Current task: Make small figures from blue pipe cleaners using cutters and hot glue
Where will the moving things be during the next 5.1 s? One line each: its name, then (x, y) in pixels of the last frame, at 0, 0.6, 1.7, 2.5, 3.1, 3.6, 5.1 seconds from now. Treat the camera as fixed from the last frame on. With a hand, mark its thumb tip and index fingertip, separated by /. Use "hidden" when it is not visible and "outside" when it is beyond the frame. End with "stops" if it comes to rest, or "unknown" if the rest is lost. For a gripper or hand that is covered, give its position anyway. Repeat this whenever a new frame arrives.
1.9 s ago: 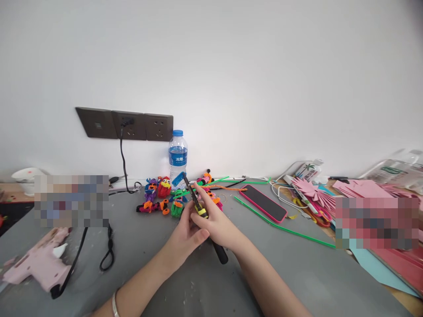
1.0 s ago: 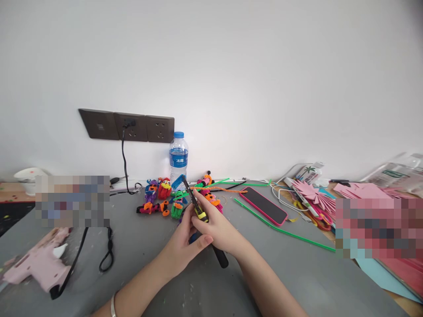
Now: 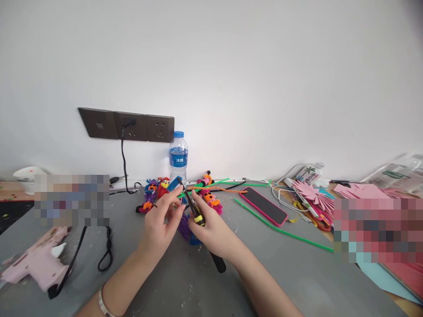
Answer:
black and yellow pliers: (198, 217) (197, 217) (198, 217) (204, 212) (207, 210) stops
folded blue pipe cleaner piece: (174, 183) (173, 184) (174, 184) (181, 179) (186, 176) stops
left hand: (180, 205)/(181, 191) (181, 206)/(186, 207) (191, 213)/(190, 225) (202, 232)/(201, 220) (219, 271)/(198, 273) outside/(238, 301) (215, 261)/(237, 262)
right hand: (191, 223)/(191, 191) (190, 223)/(190, 192) (191, 224)/(189, 190) (196, 218)/(192, 189) (199, 217)/(191, 195) (199, 217)/(191, 198) (198, 213)/(198, 188)

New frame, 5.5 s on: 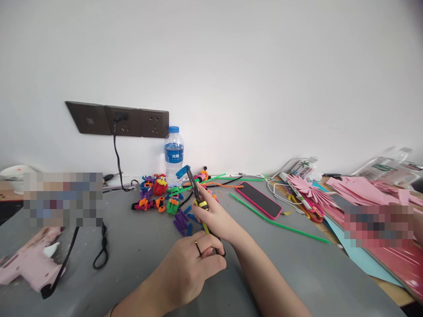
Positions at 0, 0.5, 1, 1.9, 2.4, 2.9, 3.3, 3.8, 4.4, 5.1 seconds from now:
black and yellow pliers: (202, 203) (201, 206) (196, 213) (193, 217) (193, 215) (192, 214) (193, 213) (193, 214) stops
folded blue pipe cleaner piece: (182, 172) (180, 174) (170, 181) (165, 185) (165, 185) (164, 185) (165, 185) (164, 187) (163, 188) (161, 188)
left hand: (212, 256)/(222, 270) (163, 190)/(165, 197) (160, 185)/(170, 193) (161, 187)/(164, 197) (161, 187)/(163, 197) (161, 188)/(159, 198) (162, 186)/(164, 196) (163, 189)/(161, 197) (162, 189)/(158, 195) (161, 189)/(156, 197)
right hand: (193, 210)/(195, 185) (191, 210)/(195, 183) (190, 220)/(188, 183) (189, 224)/(185, 184) (190, 223)/(187, 182) (188, 220)/(191, 180) (190, 219)/(192, 179) (191, 222)/(191, 179) (189, 222)/(190, 179) (187, 220)/(193, 177)

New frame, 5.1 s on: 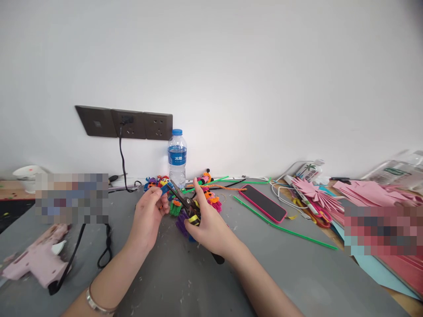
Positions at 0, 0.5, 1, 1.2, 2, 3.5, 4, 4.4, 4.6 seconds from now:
black and yellow pliers: (192, 216) (216, 200) (223, 197) (227, 202) (247, 212) stops
folded blue pipe cleaner piece: (164, 189) (157, 184) (168, 187) (184, 197) (210, 250) (210, 245) hidden hidden hidden
left hand: (164, 191)/(159, 198) (156, 185)/(152, 194) (165, 188)/(166, 197) (180, 199)/(180, 205) (200, 251)/(204, 253) (201, 248)/(201, 250) (191, 222)/(194, 225) (190, 222)/(197, 219) (194, 223)/(194, 227)
right hand: (190, 222)/(196, 179) (205, 200)/(219, 169) (215, 200)/(227, 171) (223, 206)/(231, 181) (205, 195)/(203, 199) (203, 194)/(202, 193) (186, 233)/(187, 233) (187, 220)/(189, 227) (203, 197)/(203, 204)

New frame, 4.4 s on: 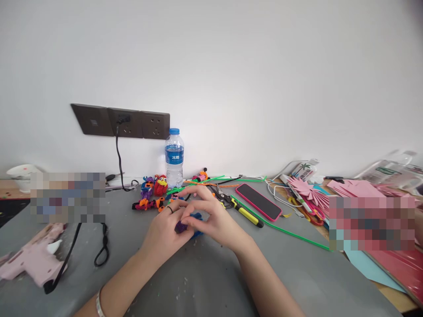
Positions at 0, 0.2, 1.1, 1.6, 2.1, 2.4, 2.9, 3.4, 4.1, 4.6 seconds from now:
left hand: (187, 220)/(193, 218) (190, 222)/(190, 225) (183, 207)/(185, 204) (181, 204)/(184, 201) (181, 202)/(182, 204) (179, 201)/(180, 208) (176, 199)/(182, 208) (183, 206)/(183, 201) (183, 207)/(184, 204) (181, 208)/(181, 208)
right hand: (183, 218)/(185, 225) (199, 196)/(199, 202) (199, 192)/(192, 192) (193, 202)/(191, 196) (201, 192)/(192, 196) (194, 199)/(190, 196) (193, 203)/(191, 201) (194, 203)/(192, 200) (198, 206)/(193, 201) (197, 203)/(192, 188)

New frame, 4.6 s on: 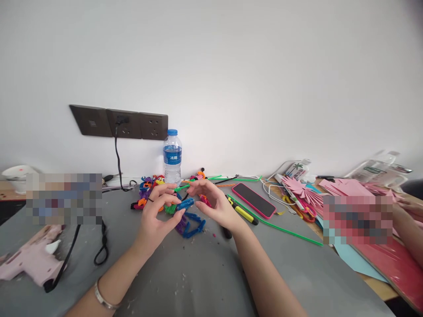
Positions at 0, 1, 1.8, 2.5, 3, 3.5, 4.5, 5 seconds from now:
folded blue pipe cleaner piece: (185, 204) (186, 204) (185, 209) (184, 207) (188, 208) (188, 207) (173, 194) (167, 188)
pink hot glue gun: (32, 256) (32, 256) (32, 256) (32, 256) (32, 256) (32, 256) (177, 170) (205, 190)
left hand: (179, 207)/(179, 207) (181, 207)/(180, 205) (180, 210)/(182, 209) (178, 208)/(181, 207) (184, 209)/(185, 207) (184, 207)/(183, 206) (179, 199)/(172, 198) (167, 190)/(164, 191)
right hand: (195, 202)/(191, 187) (191, 206)/(192, 203) (190, 210)/(191, 207) (192, 204)/(186, 188) (206, 184)/(200, 178) (60, 269)/(50, 260) (164, 195)/(170, 203) (186, 204)/(187, 193)

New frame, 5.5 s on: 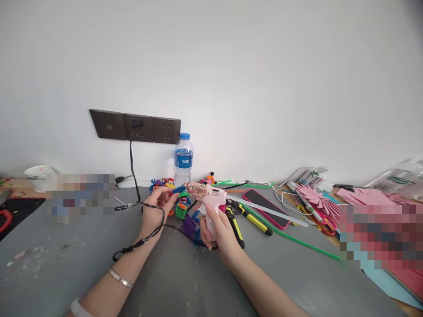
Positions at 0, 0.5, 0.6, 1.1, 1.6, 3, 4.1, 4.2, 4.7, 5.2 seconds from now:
pink hot glue gun: (210, 197) (206, 200) (206, 200) (207, 199) (208, 198) (220, 194) (223, 195) (225, 196) (220, 195) (217, 195)
right hand: (208, 202)/(195, 210) (204, 205)/(194, 216) (204, 205)/(194, 217) (205, 204)/(196, 217) (208, 203)/(199, 215) (217, 197)/(204, 205) (223, 200)/(206, 207) (225, 205)/(206, 209) (219, 201)/(204, 208) (216, 201)/(202, 208)

